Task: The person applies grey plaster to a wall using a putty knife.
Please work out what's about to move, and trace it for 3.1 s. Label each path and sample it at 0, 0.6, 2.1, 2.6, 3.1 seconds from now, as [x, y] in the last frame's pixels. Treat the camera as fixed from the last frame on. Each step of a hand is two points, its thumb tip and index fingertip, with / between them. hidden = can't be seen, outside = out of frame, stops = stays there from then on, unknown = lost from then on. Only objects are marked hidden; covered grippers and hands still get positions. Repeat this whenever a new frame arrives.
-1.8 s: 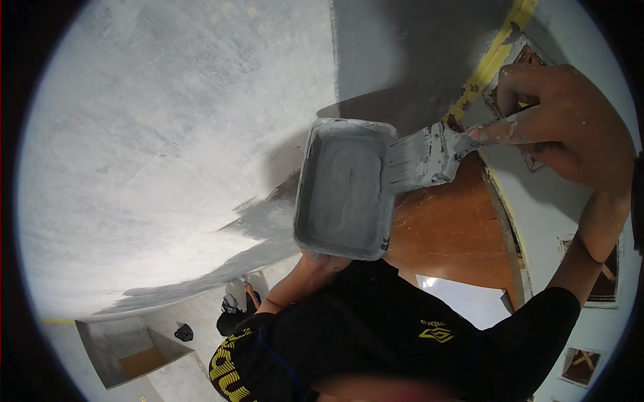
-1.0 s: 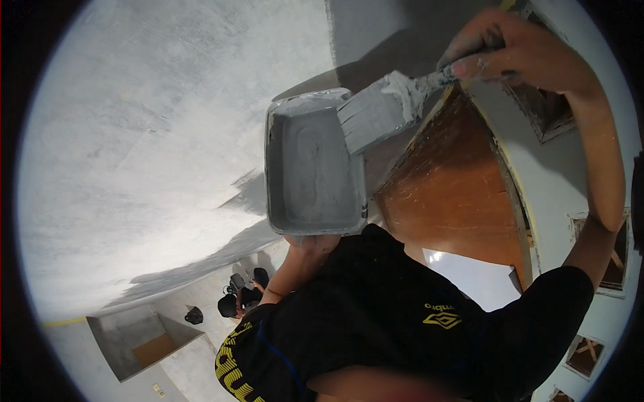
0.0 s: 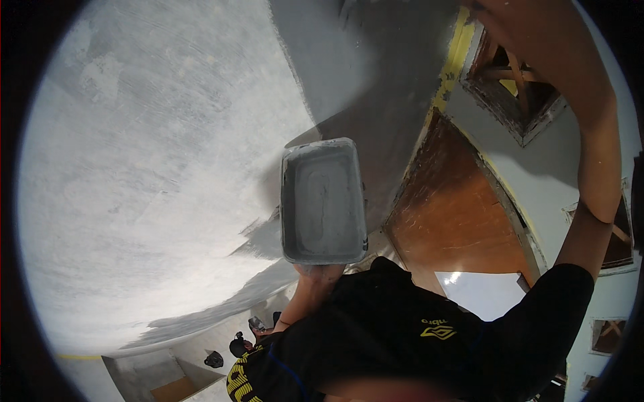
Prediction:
grey rectangular plastic tub: [323, 202] [327, 211] [337, 215] [338, 215] [357, 218]
wide grey-coated paintbrush: [349, 8] [401, 21] [409, 59] [395, 121] [432, 57]
left hand: [282, 217]/[319, 180] [293, 223]/[328, 188] [302, 230]/[335, 190] [308, 222]/[338, 193] [332, 230]/[358, 196]
right hand: [473, 1]/outside [461, 89]/[436, 41] [431, 102]/[420, 119] [415, 144]/[414, 161] [447, 91]/[439, 106]

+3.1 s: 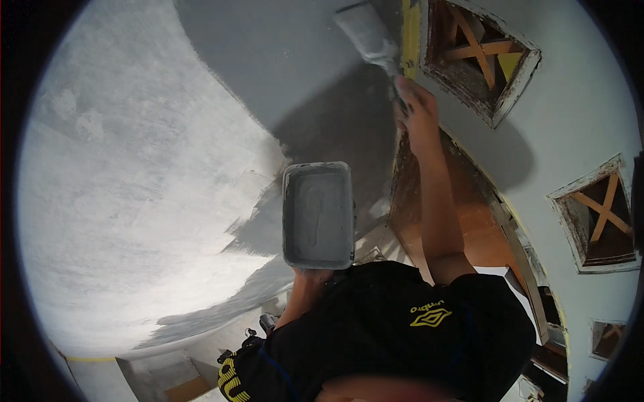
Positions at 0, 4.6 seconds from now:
wide grey-coated paintbrush: [377, 48] [406, 106]
right hand: [398, 81]/[393, 97] [418, 131]/[424, 120]

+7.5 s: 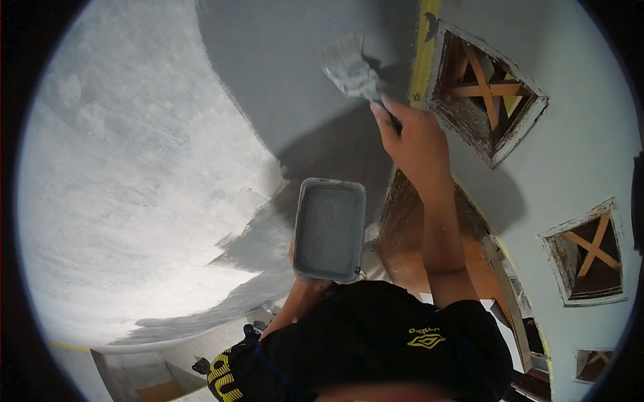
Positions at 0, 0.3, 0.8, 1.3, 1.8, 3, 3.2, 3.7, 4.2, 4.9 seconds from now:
grey rectangular plastic tub: [329, 230] [326, 229] [327, 229] [312, 236] [296, 242] [270, 260] [272, 260] [282, 258] [284, 263] [290, 258]
wide grey-coated paintbrush: [358, 80] [378, 137] [345, 57] [369, 112] [335, 173] [324, 177] [309, 191] [318, 228] [297, 242] [291, 254]
left hand: [302, 228]/[327, 210] [299, 230]/[324, 214] [298, 228]/[323, 210] [287, 239]/[309, 218] [272, 249]/[291, 225] [248, 264]/[266, 244] [252, 266]/[268, 246] [259, 264]/[274, 247] [265, 267]/[277, 253] [268, 263]/[280, 250]
right hand: [376, 107]/[382, 96] [398, 150]/[406, 147] [366, 84]/[375, 72] [389, 141]/[393, 130] [349, 191]/[352, 181] [335, 211]/[338, 195] [324, 213]/[328, 200] [338, 241]/[341, 227] [319, 246]/[318, 230] [308, 255]/[311, 243]

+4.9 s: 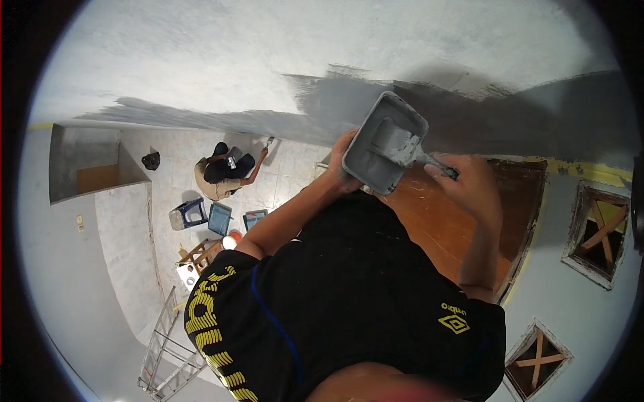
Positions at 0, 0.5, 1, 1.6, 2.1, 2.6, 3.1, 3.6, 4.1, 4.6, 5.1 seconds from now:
grey rectangular plastic tub: [383, 143] [369, 137] [356, 135] [356, 130] [353, 131] [366, 137] [357, 132] [370, 137] [364, 139] stops
wide grey-coated paintbrush: [408, 150] [420, 145] [434, 153] [388, 179] [417, 176] [485, 123] [461, 135] [557, 110] [446, 124] [526, 104] [550, 96]
left hand: [356, 127]/[380, 126] [340, 126]/[365, 124] [326, 125]/[355, 117] [320, 124]/[347, 115] [323, 122]/[351, 115] [337, 126]/[364, 125] [327, 121]/[353, 117] [338, 121]/[368, 119] [333, 125]/[361, 122] stops
right hand: [430, 172]/[435, 160] [443, 168]/[449, 157] [450, 179]/[453, 169] [418, 203]/[409, 197] [441, 193]/[430, 199] [482, 152]/[465, 158] [462, 155]/[449, 164] [546, 141]/[528, 135] [450, 142]/[439, 156] [522, 132]/[501, 140] [546, 122]/[525, 129]

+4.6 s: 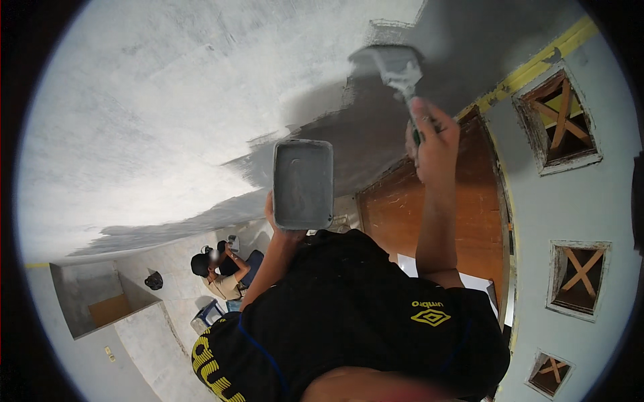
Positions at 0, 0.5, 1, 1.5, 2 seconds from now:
grey rectangular plastic tub: [303, 185] [305, 186] [304, 183] [312, 179] [319, 179]
wide grey-coated paintbrush: [401, 74] [415, 51] [364, 135] [424, 41] [561, 6]
left hand: [274, 187]/[294, 170] [275, 187]/[296, 170] [272, 187]/[293, 172] [281, 180]/[305, 162] [287, 177]/[313, 160]
right hand: [412, 100]/[400, 119] [424, 76]/[414, 96] [375, 151]/[377, 171] [439, 69]/[422, 84] outside

